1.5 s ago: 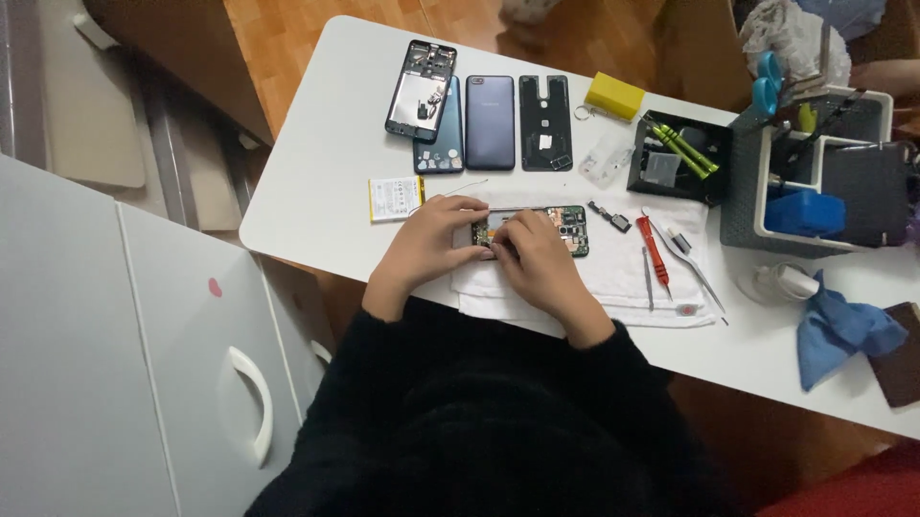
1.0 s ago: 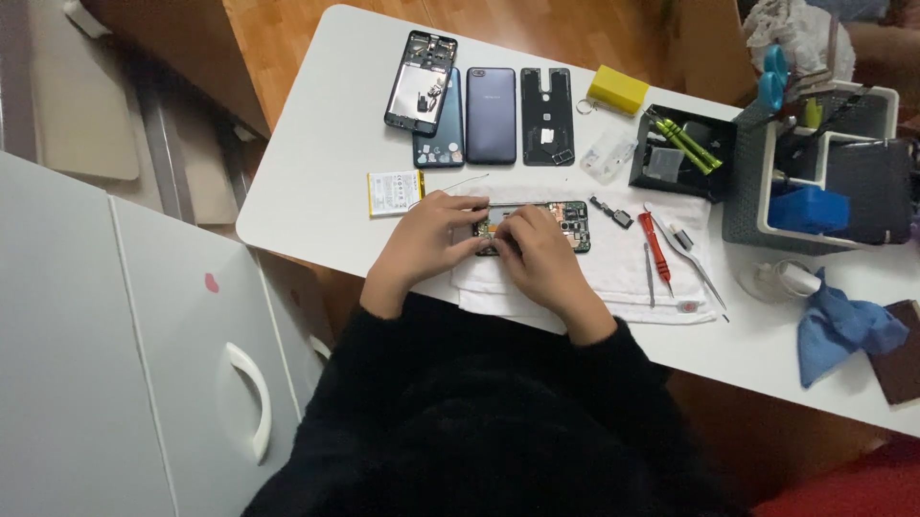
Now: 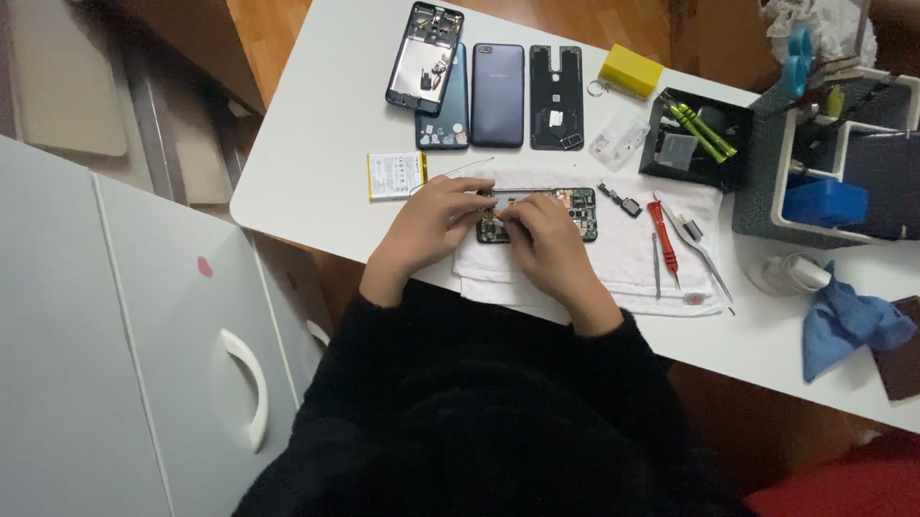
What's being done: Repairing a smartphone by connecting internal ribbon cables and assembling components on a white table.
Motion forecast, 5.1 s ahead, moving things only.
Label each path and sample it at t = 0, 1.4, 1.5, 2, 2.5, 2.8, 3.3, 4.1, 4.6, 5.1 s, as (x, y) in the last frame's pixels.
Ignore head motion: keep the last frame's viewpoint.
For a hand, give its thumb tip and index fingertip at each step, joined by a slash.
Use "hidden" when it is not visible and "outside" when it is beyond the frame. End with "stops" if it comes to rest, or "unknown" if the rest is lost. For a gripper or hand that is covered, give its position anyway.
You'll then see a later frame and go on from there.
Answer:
left hand: (478, 214)/(500, 201) (485, 219)/(493, 192) (483, 218)/(494, 191) (489, 229)/(492, 199) (488, 227)/(496, 193) (489, 230)/(499, 201) (487, 231)/(492, 213) (482, 222)/(487, 199) (480, 234)/(492, 191) (477, 238)/(489, 194)
right hand: (510, 223)/(500, 220) (510, 221)/(501, 217) (510, 221)/(501, 218) (510, 222)/(501, 219) (510, 222)/(501, 218) (510, 222)/(503, 220) (509, 224)/(502, 220) (509, 226)/(502, 223) (507, 235)/(488, 230) (503, 241)/(489, 243)

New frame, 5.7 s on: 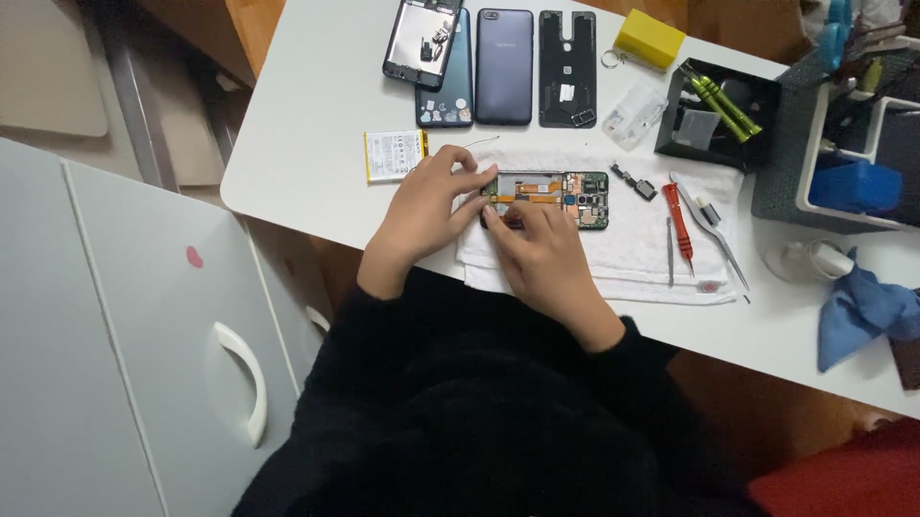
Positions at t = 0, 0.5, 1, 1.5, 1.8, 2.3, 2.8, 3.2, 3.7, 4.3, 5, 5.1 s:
black speaker module: (635, 182) (635, 182) (635, 182) (635, 182) (625, 186) (602, 204) (603, 210) (605, 211) (609, 210) (619, 211) (631, 212) (631, 212)
right hand: (503, 240)/(483, 219) (511, 249)/(492, 231) (581, 113)/(586, 93) (671, 146)/(671, 144) (635, 194)/(642, 191) (597, 212)/(606, 199) (601, 215)/(617, 192) (604, 215)/(615, 181) (628, 201)/(622, 183) (620, 203)/(609, 197) (497, 224)/(502, 216) (498, 224)/(503, 217)

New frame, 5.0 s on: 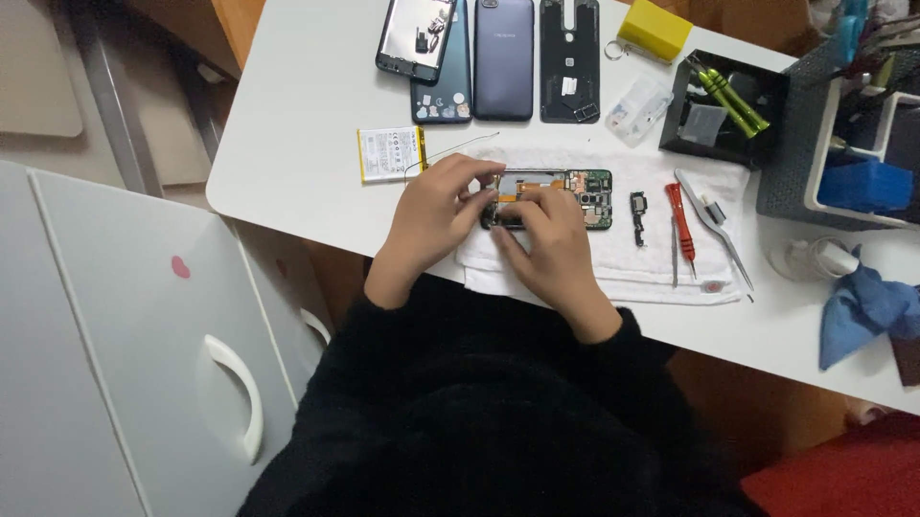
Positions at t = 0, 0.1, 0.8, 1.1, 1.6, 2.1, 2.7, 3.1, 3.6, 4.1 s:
small green circuit board: (490, 200) (490, 200) (489, 203) (484, 207) (475, 185) (494, 178) (493, 195) (496, 196) (502, 182) (502, 182)
left hand: (493, 193)/(503, 165) (492, 189)/(501, 162) (480, 231)/(491, 175) (492, 235)/(490, 194) (468, 205)/(466, 188) (497, 203)/(504, 179) (495, 219)/(507, 173) (498, 229)/(502, 178) (490, 222)/(502, 180) (487, 222)/(503, 178)

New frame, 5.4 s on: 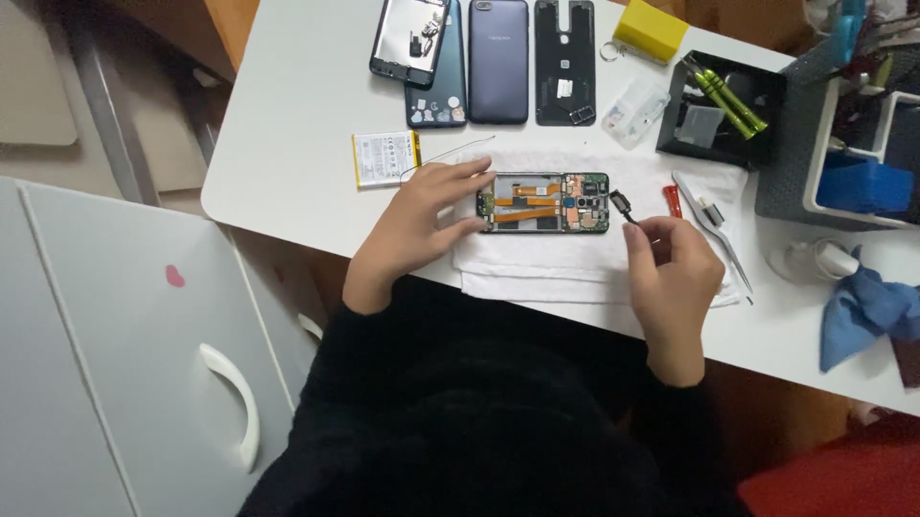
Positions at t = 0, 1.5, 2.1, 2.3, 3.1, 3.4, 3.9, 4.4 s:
black speaker module: (624, 208) (499, 236) (504, 240) (505, 240) (505, 241) (505, 242) (506, 239) (490, 203)
left hand: (488, 226)/(496, 176) (501, 202)/(503, 200) (509, 207)/(511, 205) (509, 208)/(512, 206) (510, 207)/(512, 208) (512, 208)/(515, 207) (512, 211)/(516, 199) (496, 183)/(496, 171)
right hand: (629, 224)/(638, 227) (506, 260)/(500, 271) (507, 262)/(501, 277) (507, 263)/(502, 277) (507, 265)/(501, 278) (504, 266)/(499, 280) (502, 262)/(496, 271) (500, 261)/(495, 271)

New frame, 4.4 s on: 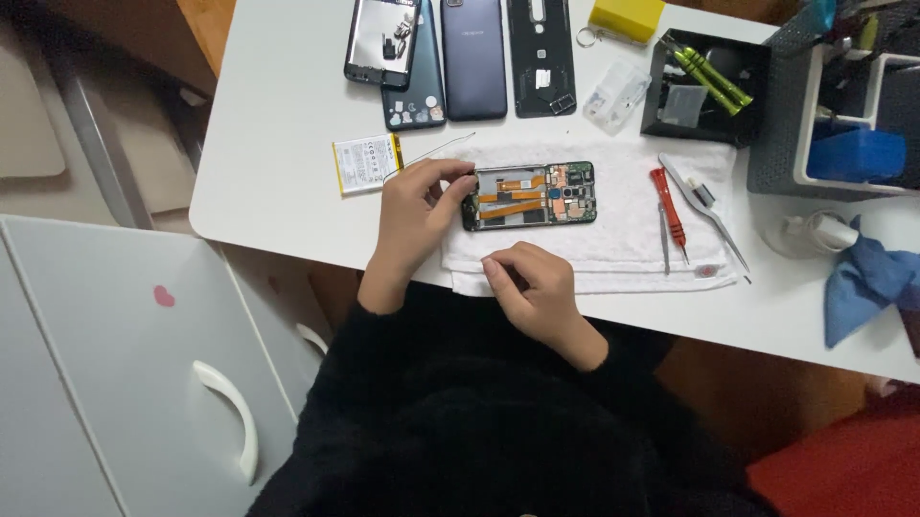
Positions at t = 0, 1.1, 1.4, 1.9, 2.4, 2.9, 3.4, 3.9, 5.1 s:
black speaker module: (470, 198) (467, 191) (465, 192) (473, 197) (472, 196) (476, 207) (495, 222) (490, 221) (474, 196)
left hand: (475, 177)/(474, 165) (448, 174)/(449, 167) (449, 174)/(449, 168) (481, 173)/(482, 166) (480, 169)/(481, 165) (475, 177)/(470, 154) (500, 198)/(496, 175) (488, 199)/(487, 180) (476, 171)/(481, 160)
right hand: (485, 256)/(481, 266) (490, 254)/(484, 259) (487, 254)/(481, 261) (486, 256)/(481, 263) (484, 256)/(480, 264) (485, 257)/(480, 262) (488, 249)/(488, 259) (488, 246)/(481, 257) (485, 250)/(481, 239)

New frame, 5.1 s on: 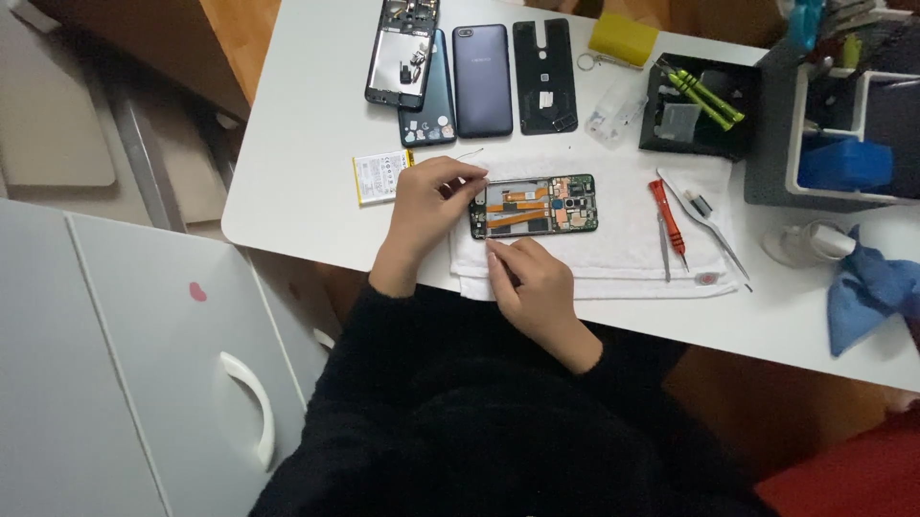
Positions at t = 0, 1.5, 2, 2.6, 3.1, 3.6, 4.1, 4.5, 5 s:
left hand: (483, 181)/(487, 172) (481, 184)/(477, 183) (476, 194)/(476, 193) (473, 192)/(483, 185) (418, 187)/(414, 157) (406, 215)/(373, 163) (404, 193)/(381, 154) (386, 159)/(388, 150) (436, 182)/(443, 174)
right hand: (491, 254)/(487, 244) (484, 253)/(488, 251) (483, 252)/(487, 250) (486, 256)/(485, 229) (489, 257)/(486, 228) (489, 256)/(486, 229) (484, 266)/(481, 252) (486, 264)/(482, 254) (519, 248)/(523, 206)

